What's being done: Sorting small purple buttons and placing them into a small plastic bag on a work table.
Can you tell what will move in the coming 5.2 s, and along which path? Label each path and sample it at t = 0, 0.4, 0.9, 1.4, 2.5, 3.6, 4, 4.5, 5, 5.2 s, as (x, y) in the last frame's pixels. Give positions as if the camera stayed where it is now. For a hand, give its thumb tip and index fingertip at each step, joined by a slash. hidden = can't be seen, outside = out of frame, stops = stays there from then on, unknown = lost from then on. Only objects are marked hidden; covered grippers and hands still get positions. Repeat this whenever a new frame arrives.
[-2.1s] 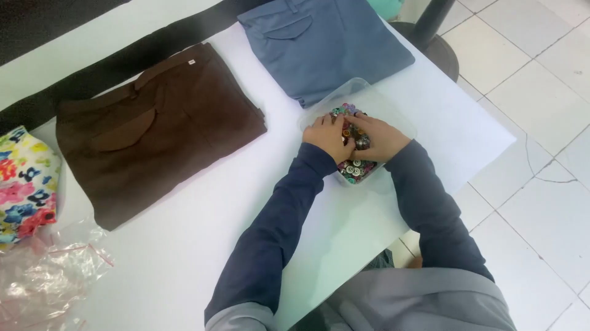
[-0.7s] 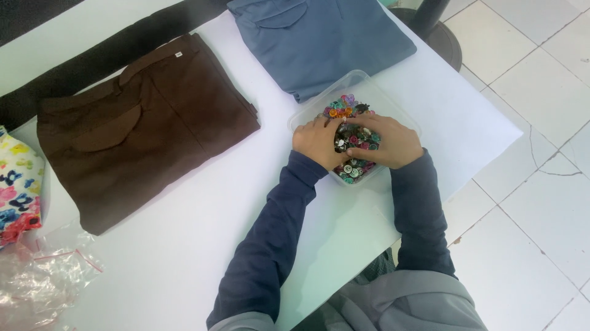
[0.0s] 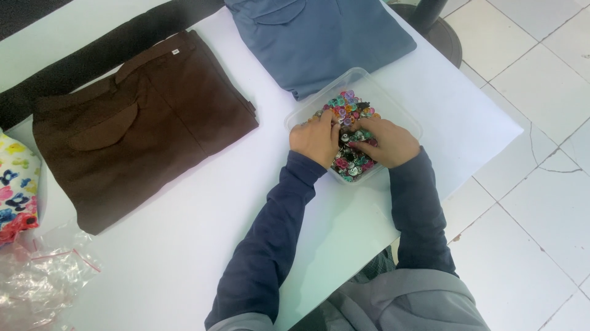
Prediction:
small purple button: hidden hidden hidden (344, 115) (223, 189) stops
left hand: (337, 126)/(331, 125) (336, 126)/(334, 103) (334, 130)/(332, 129) (336, 123)/(332, 113) (214, 198)/(212, 195) (216, 199)/(211, 194) (217, 201)/(210, 195) (213, 200)/(210, 195) (302, 171)/(305, 156) (343, 142)/(347, 124)
right hand: (352, 143)/(352, 127) (358, 128)/(353, 119) (346, 117)/(340, 110) (346, 116)/(343, 106) (215, 196)/(215, 194) (220, 198)/(215, 193) (218, 200)/(214, 194) (220, 199)/(213, 193) (322, 173)/(322, 161) (353, 137)/(354, 129)

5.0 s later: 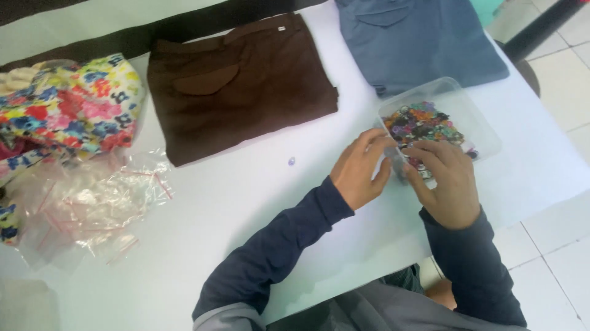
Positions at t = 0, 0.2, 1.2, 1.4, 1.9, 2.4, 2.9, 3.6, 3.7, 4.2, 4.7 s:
small purple button: hidden hidden hidden hidden hidden hidden (417, 118) (415, 116) (413, 118) (294, 161) (282, 160)
left hand: (386, 157)/(396, 143) (423, 145)/(431, 129) (394, 137)/(390, 130) (398, 127)/(396, 123) (409, 128)/(405, 119) (401, 135)/(395, 130) (404, 127)/(409, 113) (416, 122)/(416, 115) (413, 121)/(418, 113) (293, 165)/(295, 160) (279, 163)/(283, 157)
right hand: (403, 164)/(406, 154) (435, 142)/(437, 135) (413, 134)/(410, 119) (421, 122)/(422, 113) (436, 114)/(428, 105) (413, 133)/(406, 124) (420, 118)/(418, 111) (419, 114)/(413, 108) (423, 116)/(413, 105) (306, 159)/(301, 145) (294, 165)/(289, 159)

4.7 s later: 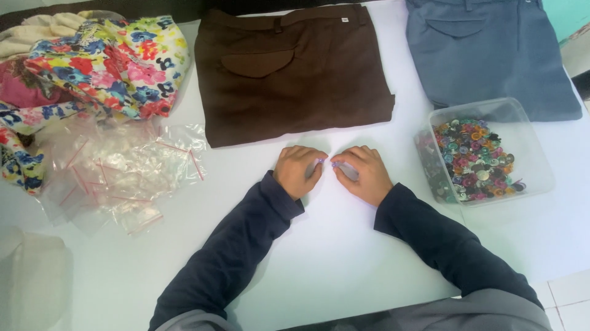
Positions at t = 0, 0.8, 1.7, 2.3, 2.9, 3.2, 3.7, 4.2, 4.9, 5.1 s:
left hand: (319, 164)/(325, 160) (323, 169)/(327, 161) (326, 169)/(327, 163) (325, 170)/(325, 165) (325, 169)/(325, 161) (325, 169)/(324, 154) (485, 193)/(489, 161) (452, 152)/(450, 145) (488, 139)/(484, 135) (486, 141)/(483, 136)
right hand: (335, 170)/(331, 162) (337, 168)/(334, 161) (338, 169)/(333, 160) (337, 169)/(334, 159) (337, 169)/(336, 159) (345, 172)/(346, 159) (488, 175)/(496, 152) (453, 170)/(462, 134) (500, 144)/(497, 134) (506, 146)/(497, 134)

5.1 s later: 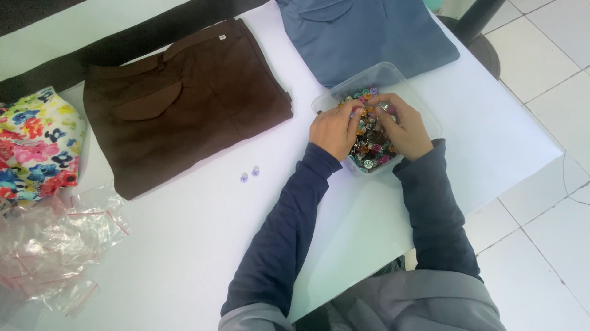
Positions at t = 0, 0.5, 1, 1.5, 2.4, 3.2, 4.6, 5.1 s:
small purple button: hidden hidden hidden hidden (350, 129) (228, 190) (228, 185) (229, 182)
left hand: (361, 111)/(360, 107) (363, 114)/(364, 107) (357, 116)/(361, 95) (363, 123)/(357, 107) (349, 134)/(349, 125) (223, 195)/(221, 193) (223, 191)/(222, 184) (224, 190)/(221, 176)
right hand: (380, 109)/(370, 101) (389, 114)/(375, 83) (378, 115)/(367, 98) (370, 128)/(367, 117) (354, 131)/(354, 126) (239, 193)/(228, 173) (249, 182)/(243, 171) (239, 183)/(236, 178)

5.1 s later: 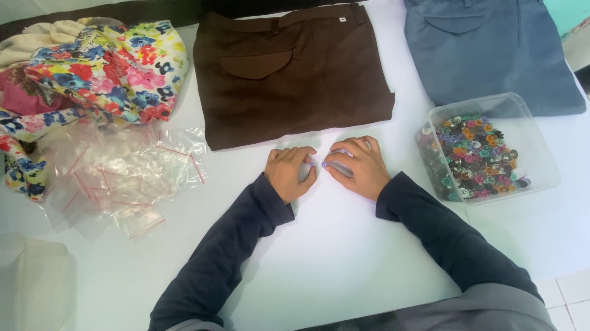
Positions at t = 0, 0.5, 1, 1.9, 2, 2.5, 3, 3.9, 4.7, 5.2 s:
small purple button: hidden hidden hidden hidden hidden hidden (466, 138) (467, 139) (408, 175) (295, 176)
left hand: (312, 169)/(314, 155) (312, 170)/(313, 155) (311, 170)/(313, 160) (384, 184)/(389, 171) (424, 174)/(427, 163) (446, 143)/(444, 143) (472, 141)/(470, 132) (471, 143)/(486, 115) (410, 178)/(411, 174) (298, 179)/(295, 174)
right hand: (327, 167)/(326, 162) (331, 167)/(331, 155) (340, 164)/(336, 154) (403, 167)/(405, 161) (461, 141)/(455, 140) (453, 150)/(450, 137) (479, 134)/(479, 130) (477, 138)/(480, 136) (419, 176)/(418, 174) (344, 173)/(342, 160)

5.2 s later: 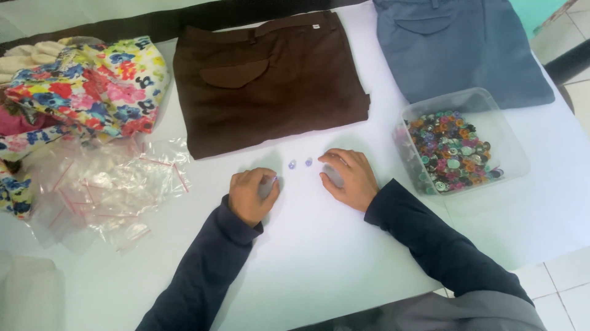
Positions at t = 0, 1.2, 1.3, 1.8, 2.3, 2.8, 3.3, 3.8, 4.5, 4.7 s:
small purple button: (275, 179) (278, 169) stops
left hand: (277, 183)/(273, 178) (279, 174)/(277, 166) (279, 175)/(277, 166) (279, 174)/(276, 167) (277, 173)/(276, 167) (273, 169)/(267, 154) (393, 157)/(394, 140) (427, 141)/(425, 146) (436, 132)/(436, 130) (438, 129)/(442, 121)
right hand: (321, 174)/(318, 161) (321, 162)/(318, 155) (320, 162)/(317, 154) (320, 163)/(317, 155) (313, 169)/(312, 155) (315, 170)/(315, 155) (426, 123)/(429, 118) (429, 144)/(424, 130) (455, 132)/(443, 125) (470, 128)/(453, 118)

